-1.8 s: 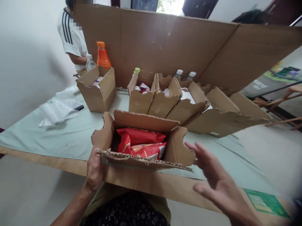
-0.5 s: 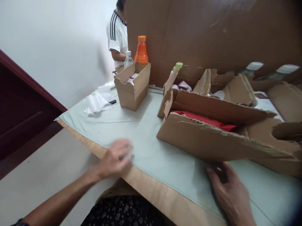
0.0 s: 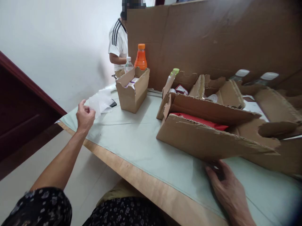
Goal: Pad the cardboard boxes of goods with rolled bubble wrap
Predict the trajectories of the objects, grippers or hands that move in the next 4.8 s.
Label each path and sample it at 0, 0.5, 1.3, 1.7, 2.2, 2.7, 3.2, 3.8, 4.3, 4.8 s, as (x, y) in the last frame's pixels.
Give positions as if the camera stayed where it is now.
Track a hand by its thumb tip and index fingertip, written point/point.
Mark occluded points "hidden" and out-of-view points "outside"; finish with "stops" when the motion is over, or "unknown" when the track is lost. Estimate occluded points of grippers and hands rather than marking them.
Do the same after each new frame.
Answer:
bubble wrap strip: (98, 104) (151, 169) (176, 174) (173, 169) (174, 167) (171, 167) (173, 170) (172, 170) (165, 177) (151, 177)
left hand: (95, 111)/(87, 100) (144, 167)/(148, 162) (159, 168)/(162, 160) (137, 142)/(136, 142) (130, 144)/(129, 129) (159, 174)/(163, 154) (157, 175)/(162, 157) (133, 148)/(132, 149) (137, 131)/(138, 122) (136, 166)/(145, 159)
right hand: (207, 166)/(211, 159) (195, 187)/(192, 168) (202, 178)/(202, 176) (220, 186)/(219, 183) (230, 185)/(234, 180) (159, 173)/(161, 155) (225, 198)/(218, 182) (217, 185)/(217, 187) (202, 215)/(193, 188) (162, 211)/(154, 207)

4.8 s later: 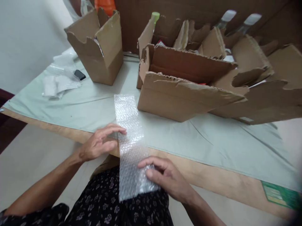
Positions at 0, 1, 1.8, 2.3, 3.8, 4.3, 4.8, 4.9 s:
bubble wrap strip: (132, 146) (128, 121) (125, 124) (126, 123) (128, 129) (148, 166) hidden hidden
left hand: (116, 139)/(126, 130) (123, 140)/(122, 128) (120, 143)/(120, 134) (118, 129)/(117, 123) (127, 136)/(131, 131) (148, 169)/(152, 164) (154, 93)/(157, 69) (152, 93)/(157, 86)
right hand: (144, 171)/(137, 169) (140, 141)/(133, 139) (134, 141)/(129, 138) (132, 138)/(128, 132) (132, 138)/(129, 129) (156, 189)/(140, 157) (279, 102)/outside (288, 71)/outside

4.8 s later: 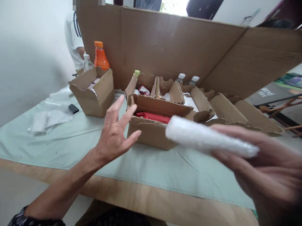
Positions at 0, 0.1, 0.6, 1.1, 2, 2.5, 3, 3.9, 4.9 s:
cardboard box of red snack bags: (158, 124) (158, 124) (159, 127) (160, 127) (141, 158) (141, 151) (93, 135) (93, 121) (116, 95)
bubble wrap strip: (208, 138) (206, 118) (137, 123) (136, 122) (115, 153) (115, 153) (115, 153) (115, 153) hidden
left hand: (137, 132)/(137, 116) (135, 131)/(138, 126) (135, 137)/(136, 136) (134, 136)/(137, 134) (114, 175)/(109, 175) (118, 171)/(112, 160) (95, 187)/(75, 165) (102, 172)/(93, 152) (123, 130)/(121, 113)
right hand: (207, 147)/(207, 129) (205, 127)/(208, 111) (141, 121)/(139, 124) (141, 121)/(137, 121) (163, 183)/(164, 167) (161, 182)/(163, 163) (121, 124)/(124, 110) (119, 117)/(118, 102) (129, 120)/(126, 117)

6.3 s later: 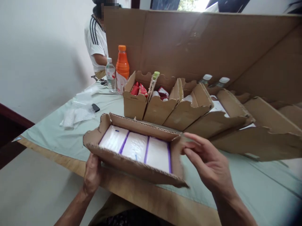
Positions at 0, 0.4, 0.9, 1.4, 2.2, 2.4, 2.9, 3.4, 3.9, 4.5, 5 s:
cardboard box of white and purple packs: (134, 152) (190, 144) (190, 135) stops
bubble wrap sheet: (76, 117) (76, 117) (76, 117) (87, 146) (171, 175) (172, 178) (175, 179) (176, 179) (176, 180) (173, 179) (174, 189)
right hand: (185, 150)/(181, 138) (191, 162)/(194, 157) (188, 164)/(193, 154) (184, 189)/(189, 164) (189, 177)/(185, 171) (194, 177)/(189, 169) (183, 178)/(175, 166) (205, 195)/(205, 176) (206, 204)/(199, 186) (203, 181)/(202, 183) (211, 199)/(207, 197)

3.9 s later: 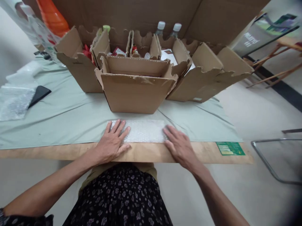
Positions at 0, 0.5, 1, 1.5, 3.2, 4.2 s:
cardboard box of white and purple packs: (135, 87) (135, 87) (135, 87) (135, 87) (135, 87) (125, 92)
bubble wrap sheet: (142, 131) (136, 131) (136, 137) (138, 134) (143, 73) (123, 82)
left hand: (129, 144)/(130, 129) (110, 128)/(110, 128) (111, 133)/(114, 131) (106, 130)/(112, 131) (123, 59)/(120, 60) (108, 110)/(88, 91)
right hand: (163, 140)/(161, 131) (160, 125)/(161, 127) (164, 134)/(163, 135) (171, 136)/(161, 137) (170, 61)/(162, 67) (151, 107)/(154, 94)

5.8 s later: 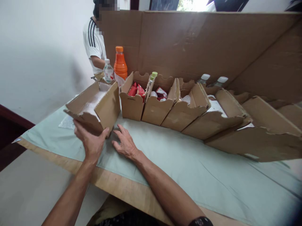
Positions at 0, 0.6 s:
cardboard box of white and purple packs: (96, 108) (111, 95)
left hand: (108, 128)/(74, 118) (119, 122)/(114, 112)

